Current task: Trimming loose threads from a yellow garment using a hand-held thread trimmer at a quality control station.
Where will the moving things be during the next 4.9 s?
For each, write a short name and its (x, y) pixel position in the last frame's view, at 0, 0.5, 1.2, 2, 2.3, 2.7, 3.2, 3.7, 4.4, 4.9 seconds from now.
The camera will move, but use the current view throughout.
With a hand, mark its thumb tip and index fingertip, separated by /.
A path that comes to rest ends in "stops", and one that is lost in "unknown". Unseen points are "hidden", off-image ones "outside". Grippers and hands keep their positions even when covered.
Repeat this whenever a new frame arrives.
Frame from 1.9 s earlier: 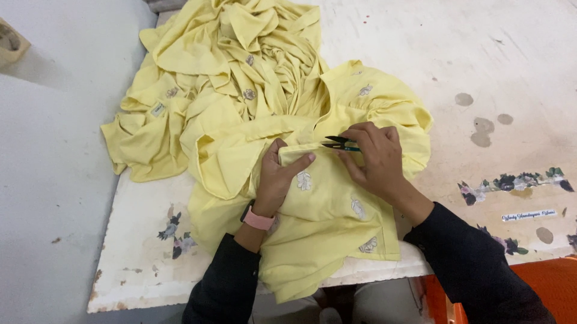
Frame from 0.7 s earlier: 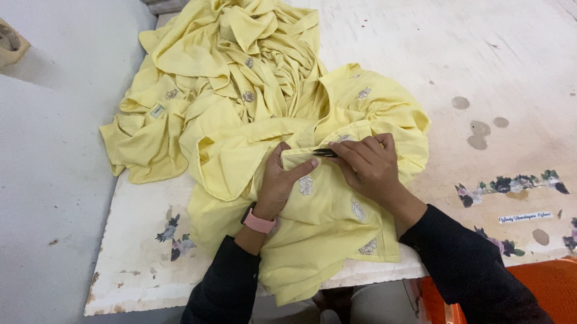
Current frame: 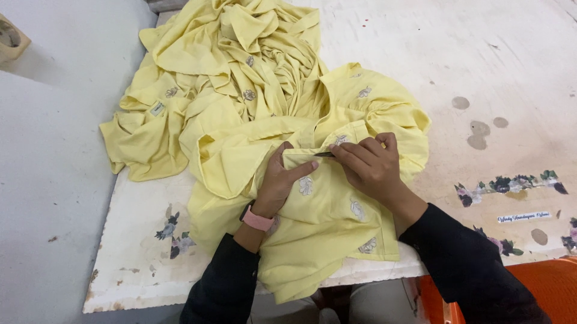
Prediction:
black and teal thread snips: (334, 154) (357, 149) (337, 155) (334, 158) (340, 162) (400, 129) (410, 117) (351, 144) (334, 156) (355, 153)
left hand: (324, 161)/(301, 156) (322, 160)/(306, 155) (328, 162)/(304, 160) (331, 165)/(306, 161) (323, 168)/(306, 167) (284, 146)/(275, 151) (295, 161)/(303, 155) (321, 170)/(310, 135) (331, 175)/(321, 140) (318, 160)/(309, 145)
right hand: (337, 151)/(330, 147) (349, 147)/(344, 140) (335, 153)/(333, 148) (339, 155)/(331, 153) (335, 163)/(332, 154) (383, 123)/(388, 128) (396, 114)/(400, 119) (351, 144)/(349, 133) (344, 161)/(332, 151) (343, 155)/(347, 139)

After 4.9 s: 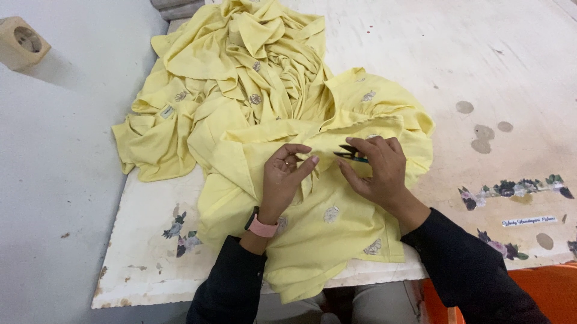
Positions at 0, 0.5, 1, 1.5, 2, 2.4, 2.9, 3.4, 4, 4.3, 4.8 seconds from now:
black and teal thread snips: (354, 154) (339, 188) (337, 159) (337, 165) (374, 145) (398, 138) (382, 152) (384, 157) (372, 178) (365, 173) (372, 162)
left hand: (318, 161)/(310, 146) (330, 176)/(314, 132) (322, 167)/(293, 125) (323, 171)/(296, 127) (328, 174)/(302, 125) (328, 177)/(305, 126) (329, 181)/(317, 131) (334, 174)/(333, 169) (339, 183)/(333, 168) (356, 206)/(350, 190) (329, 171)/(322, 166)
right hand: (343, 156)/(346, 140) (340, 169)/(332, 166) (342, 156)/(336, 148) (345, 163)/(334, 158) (346, 148)/(348, 133) (368, 136)/(365, 127) (356, 156)/(355, 148) (351, 154)/(349, 148) (356, 196)/(362, 177) (354, 183)/(352, 172) (353, 178)/(348, 168)

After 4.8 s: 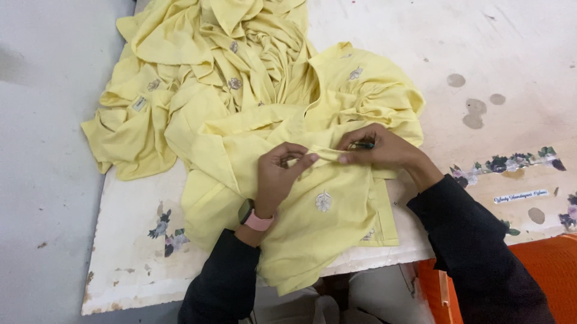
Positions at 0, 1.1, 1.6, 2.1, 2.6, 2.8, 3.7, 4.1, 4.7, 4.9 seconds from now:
black and teal thread snips: (362, 146) (379, 131) (392, 120) (352, 126) (338, 141) (337, 141) (332, 144) (330, 145) (336, 142) (335, 142)
left hand: (317, 158)/(309, 153) (325, 170)/(321, 156) (283, 139)/(300, 135) (315, 162)/(300, 135) (316, 167)/(300, 135) (315, 164)/(298, 132) (317, 163)/(299, 132) (319, 163)/(303, 137) (314, 162)/(300, 132) (313, 165)/(301, 137)
right hand: (342, 164)/(337, 153) (343, 137)/(341, 133) (360, 111)/(360, 111) (339, 133)/(343, 112) (333, 143)/(332, 132) (335, 140)/(335, 135) (334, 141)/(330, 138) (333, 141)/(330, 139) (331, 144)/(330, 132) (333, 142)/(331, 134)

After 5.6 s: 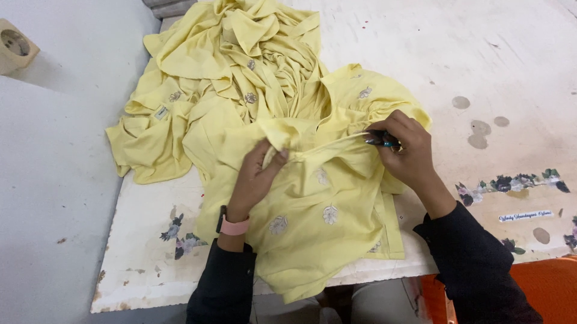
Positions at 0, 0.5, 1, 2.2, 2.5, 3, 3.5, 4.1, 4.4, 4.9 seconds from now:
yellow embroidered garment: (317, 182) (315, 183) (312, 182) (312, 181) (312, 180) (311, 181) (313, 182) (315, 183) (312, 183) (308, 172)
black and teal thread snips: (382, 139) (361, 148) (362, 147) (332, 159) (329, 160) (356, 150) (358, 152) (365, 179) (331, 162) (329, 135)
left hand: (276, 156)/(281, 149) (327, 173)/(304, 141) (322, 176)/(301, 141) (320, 173)/(301, 140) (324, 175)/(304, 140) (310, 164)/(299, 146) (289, 147)/(287, 136) (290, 146)/(291, 142) (271, 142)/(282, 139) (268, 137)/(268, 133)
right hand: (367, 135)/(366, 134) (348, 151)/(346, 137) (341, 154)/(350, 136) (331, 157)/(331, 151) (332, 157)/(327, 154) (356, 149)/(351, 141) (347, 151)/(345, 138) (337, 184)/(346, 161) (315, 166)/(315, 150) (311, 149)/(318, 129)

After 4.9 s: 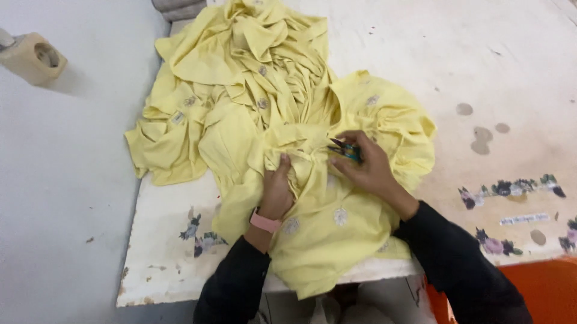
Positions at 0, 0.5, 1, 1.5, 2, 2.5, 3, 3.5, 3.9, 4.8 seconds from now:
black and teal thread snips: (347, 150) (339, 175) (335, 179) (332, 179) (332, 180) (331, 178) (342, 177) (340, 170) stops
left hand: (290, 151)/(288, 146) (294, 162)/(298, 159) (297, 164)/(295, 156) (298, 164)/(297, 157) (298, 166)/(296, 157) (302, 170)/(295, 161) (302, 165)/(295, 154) (298, 161)/(289, 156) (305, 164)/(300, 156) (316, 173)/(301, 152)
right hand: (329, 164)/(336, 144) (328, 180)/(329, 168) (331, 182)/(330, 173) (329, 181)/(330, 174) (331, 181)/(331, 176) (328, 180)/(330, 173) (335, 181)/(336, 174) (329, 175)/(333, 159) (331, 174)/(329, 164) (334, 172)/(333, 164)

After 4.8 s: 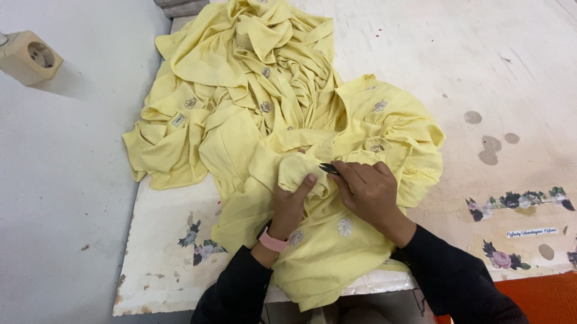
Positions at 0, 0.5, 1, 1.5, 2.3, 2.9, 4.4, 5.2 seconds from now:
black and teal thread snips: (336, 170) (351, 171) (342, 170) (339, 173) (332, 170) (360, 162) (460, 77) (371, 136)
left hand: (316, 173)/(300, 150) (338, 188)/(328, 158) (315, 169)/(319, 164) (309, 170)/(314, 174) (311, 164)/(321, 179) (321, 172)/(323, 168) (340, 157)/(311, 153) (336, 152)/(307, 143)
right hand: (334, 172)/(334, 164) (329, 177)/(331, 164) (325, 179)/(329, 158) (332, 173)/(330, 167) (330, 171)/(329, 163) (339, 160)/(342, 153) (433, 89)/(453, 57) (368, 139)/(369, 129)

